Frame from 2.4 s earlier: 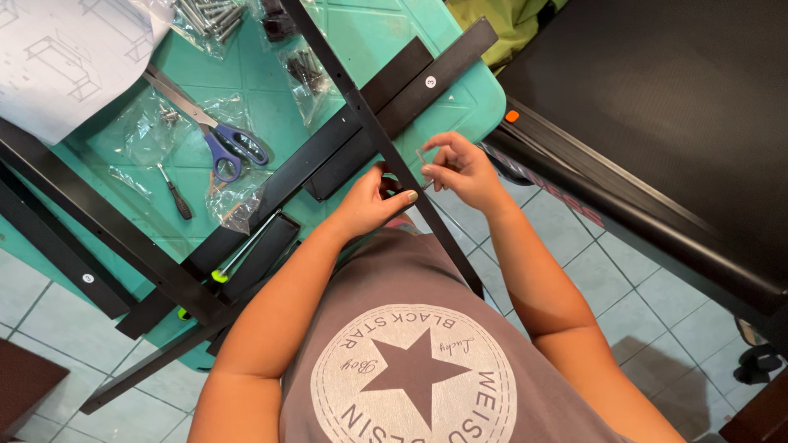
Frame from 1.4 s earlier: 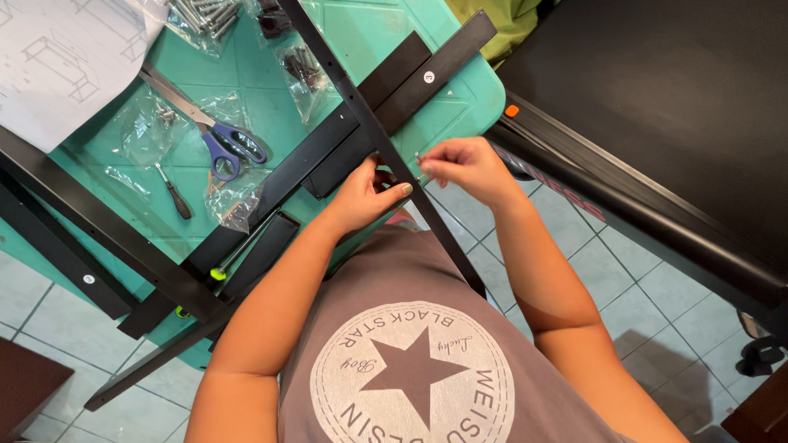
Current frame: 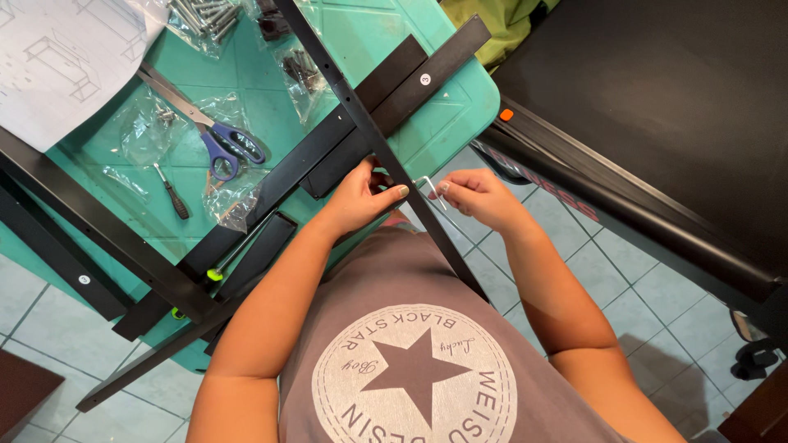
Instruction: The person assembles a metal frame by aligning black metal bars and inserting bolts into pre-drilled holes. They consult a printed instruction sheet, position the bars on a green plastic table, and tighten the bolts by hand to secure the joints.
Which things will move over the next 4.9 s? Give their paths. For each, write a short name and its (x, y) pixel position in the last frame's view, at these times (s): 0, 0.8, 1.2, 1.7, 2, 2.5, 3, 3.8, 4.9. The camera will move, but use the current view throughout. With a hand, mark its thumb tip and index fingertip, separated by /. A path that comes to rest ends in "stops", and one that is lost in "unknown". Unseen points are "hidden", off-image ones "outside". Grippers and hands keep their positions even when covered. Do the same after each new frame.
silver Allen key: (431, 187) (431, 187) (425, 176) (422, 180) (422, 181) (419, 171) (418, 181) (435, 192) (428, 176)
right hand: (442, 185)/(433, 198) (440, 195)/(434, 204) (428, 172)/(442, 196) (437, 187)/(425, 176) (432, 180)/(425, 174) (413, 156)/(414, 153) (422, 180)/(421, 167) (434, 189)/(421, 179) (412, 202)/(406, 199)

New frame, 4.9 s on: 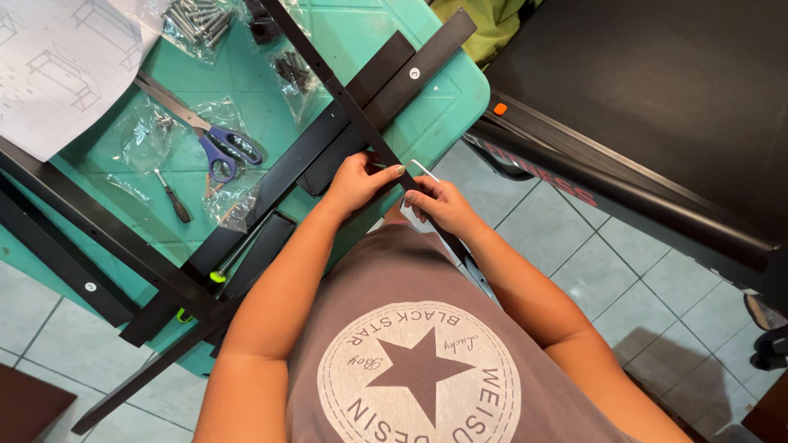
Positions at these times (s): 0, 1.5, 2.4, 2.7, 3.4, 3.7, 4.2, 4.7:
silver Allen key: (424, 170) (419, 145) hidden hidden hidden hidden hidden hidden
partly assembled black metal frame: (341, 96) (324, 71) (143, 110) (143, 110) (147, 103) (148, 100) (159, 109) (171, 109)
left hand: (400, 171)/(392, 167) (278, 197)/(272, 184) (178, 264)/(130, 261) (186, 257)/(138, 257) (139, 215)/(148, 217) (141, 214)/(149, 225) (144, 212)/(147, 218) (225, 227)/(180, 215)
right hand: (409, 196)/(403, 195) (396, 158)/(409, 155) (352, 124)/(349, 88) (349, 109)/(347, 75) (302, 60)/(298, 12) (304, 54)/(301, 12) (300, 58)/(304, 10) (402, 145)/(414, 130)

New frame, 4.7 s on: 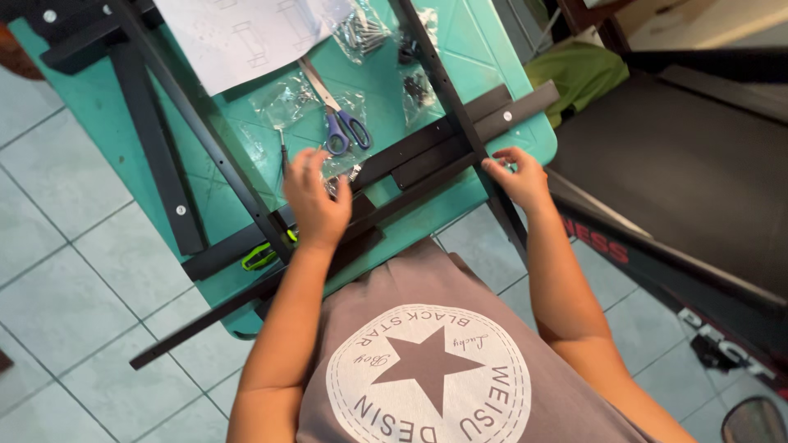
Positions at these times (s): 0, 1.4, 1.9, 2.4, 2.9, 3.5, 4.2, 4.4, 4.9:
silver Allen key: hidden (362, 298) (314, 294) (305, 292) (326, 324) (360, 331) (174, 275) hidden hidden
partly assembled black metal frame: (314, 86) (242, 159) (210, 118) (206, 113) (209, 98) (210, 129) (150, 56) stops
left hand: (342, 179)/(321, 154) (293, 276)/(285, 267) (306, 267)/(303, 278) (299, 268)/(297, 280) (309, 256)/(294, 259) (270, 312)/(261, 281) (67, 263)/(69, 243) outside (9, 29)/(15, 7)
right hand: (487, 165)/(497, 157) (359, 295)/(358, 295) (324, 280)/(319, 282) (317, 282)/(311, 282) (333, 314)/(330, 313) (365, 322)/(364, 314) (173, 277)/(182, 267) (111, 248)/(126, 241) (257, 84)/(265, 78)

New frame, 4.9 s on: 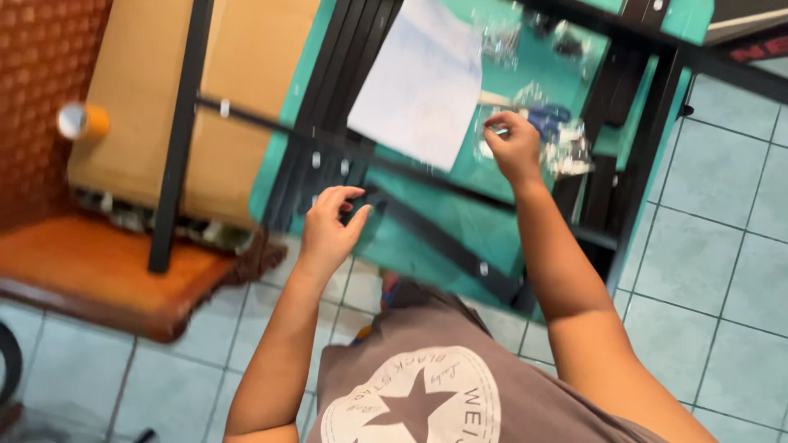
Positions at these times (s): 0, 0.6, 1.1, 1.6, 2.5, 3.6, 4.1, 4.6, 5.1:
printed instruction sheet: (419, 84) (425, 83) (437, 90) (431, 92) (445, 74) (443, 83) stops
clear bag of long silver bolts: (499, 43) (511, 37) (505, 72) stops
left hand: (367, 208)/(360, 192) (469, 97)/(478, 66) (487, 96)/(474, 25) (460, 82)/(460, 53) (459, 81)/(459, 41) (434, 159)/(434, 129) (413, 187)/(421, 168) (418, 190)/(429, 168) (437, 208)/(444, 200)
right hand: (485, 131)/(490, 122) (520, 53)/(523, 53) (498, 78)/(507, 81) (497, 88)/(494, 63) (496, 86)/(500, 69) (499, 144)/(512, 130) (507, 198)/(501, 183) (535, 256)/(536, 244) (606, 256)/(606, 251)

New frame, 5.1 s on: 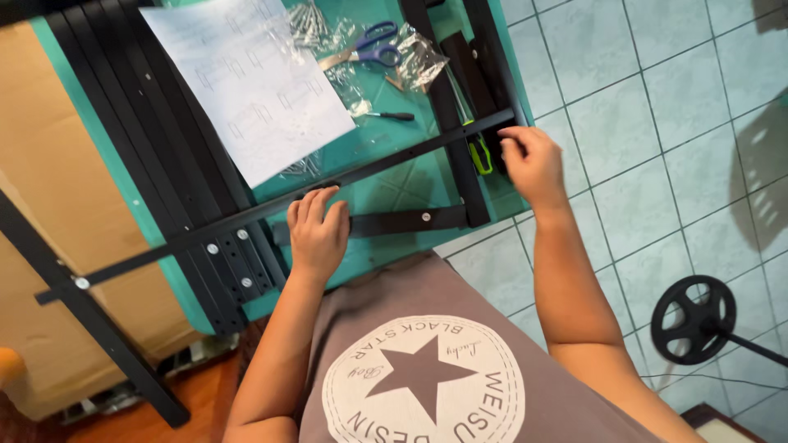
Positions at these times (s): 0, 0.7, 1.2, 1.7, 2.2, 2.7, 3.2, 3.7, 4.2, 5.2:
long black metal bar: (437, 80) (431, 82) (441, 94) (438, 109) (438, 109) (438, 109) (438, 109) (437, 78) (436, 81) (439, 102)
left hand: (344, 213)/(343, 203) (385, 236)/(392, 215) (364, 250)/(364, 229) (171, 285)/(157, 270) (137, 279)/(118, 257) (163, 279)/(144, 258) (307, 276)/(307, 251) (407, 207)/(409, 179) (386, 176)/(379, 153) (371, 177)/(380, 157)
right hand: (508, 141)/(505, 135) (459, 204)/(487, 193) (445, 192)/(463, 191) (279, 287)/(301, 275) (280, 281)/(299, 272) (294, 270)/(311, 258) (453, 242)/(457, 239) (456, 201)/(480, 186) (456, 200)/(479, 187) (469, 224)/(492, 214)

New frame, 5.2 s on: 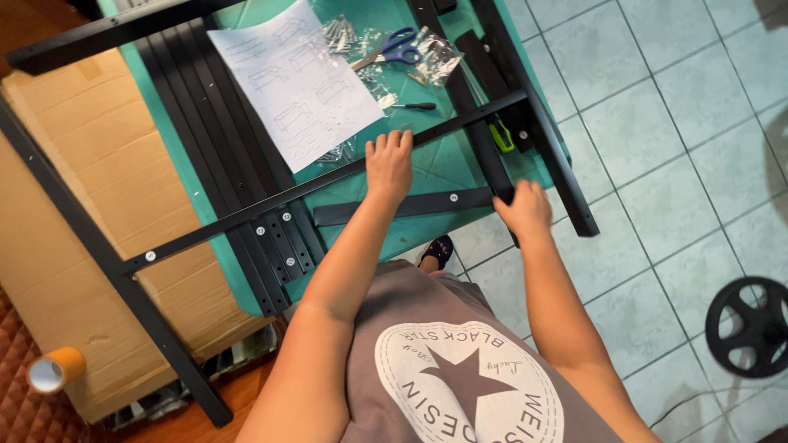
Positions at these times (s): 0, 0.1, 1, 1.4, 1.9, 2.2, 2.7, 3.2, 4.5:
partly assembled black metal frame: (345, 172) (345, 172) (341, 173) (385, 151) stops
long black metal bar: (458, 86) (460, 92) (503, 185) (560, 264) (630, 277) (656, 221) (689, 136) (705, 66) (665, 12)
left hand: (400, 154)/(407, 134) (399, 156)/(407, 135) (400, 153)/(408, 131) (461, 174)/(470, 155) (587, 300)/(584, 286) (675, 314)/(663, 291) (707, 169)/(685, 167) (721, 82)/(690, 84) (652, 146)/(633, 129)
right hand: (495, 202)/(517, 190) (494, 202)/(516, 191) (509, 240)/(528, 229) (571, 320)/(587, 312) (628, 358)/(645, 345) (659, 337)/(661, 322) (704, 225)/(699, 216) (718, 125)/(710, 129) outside

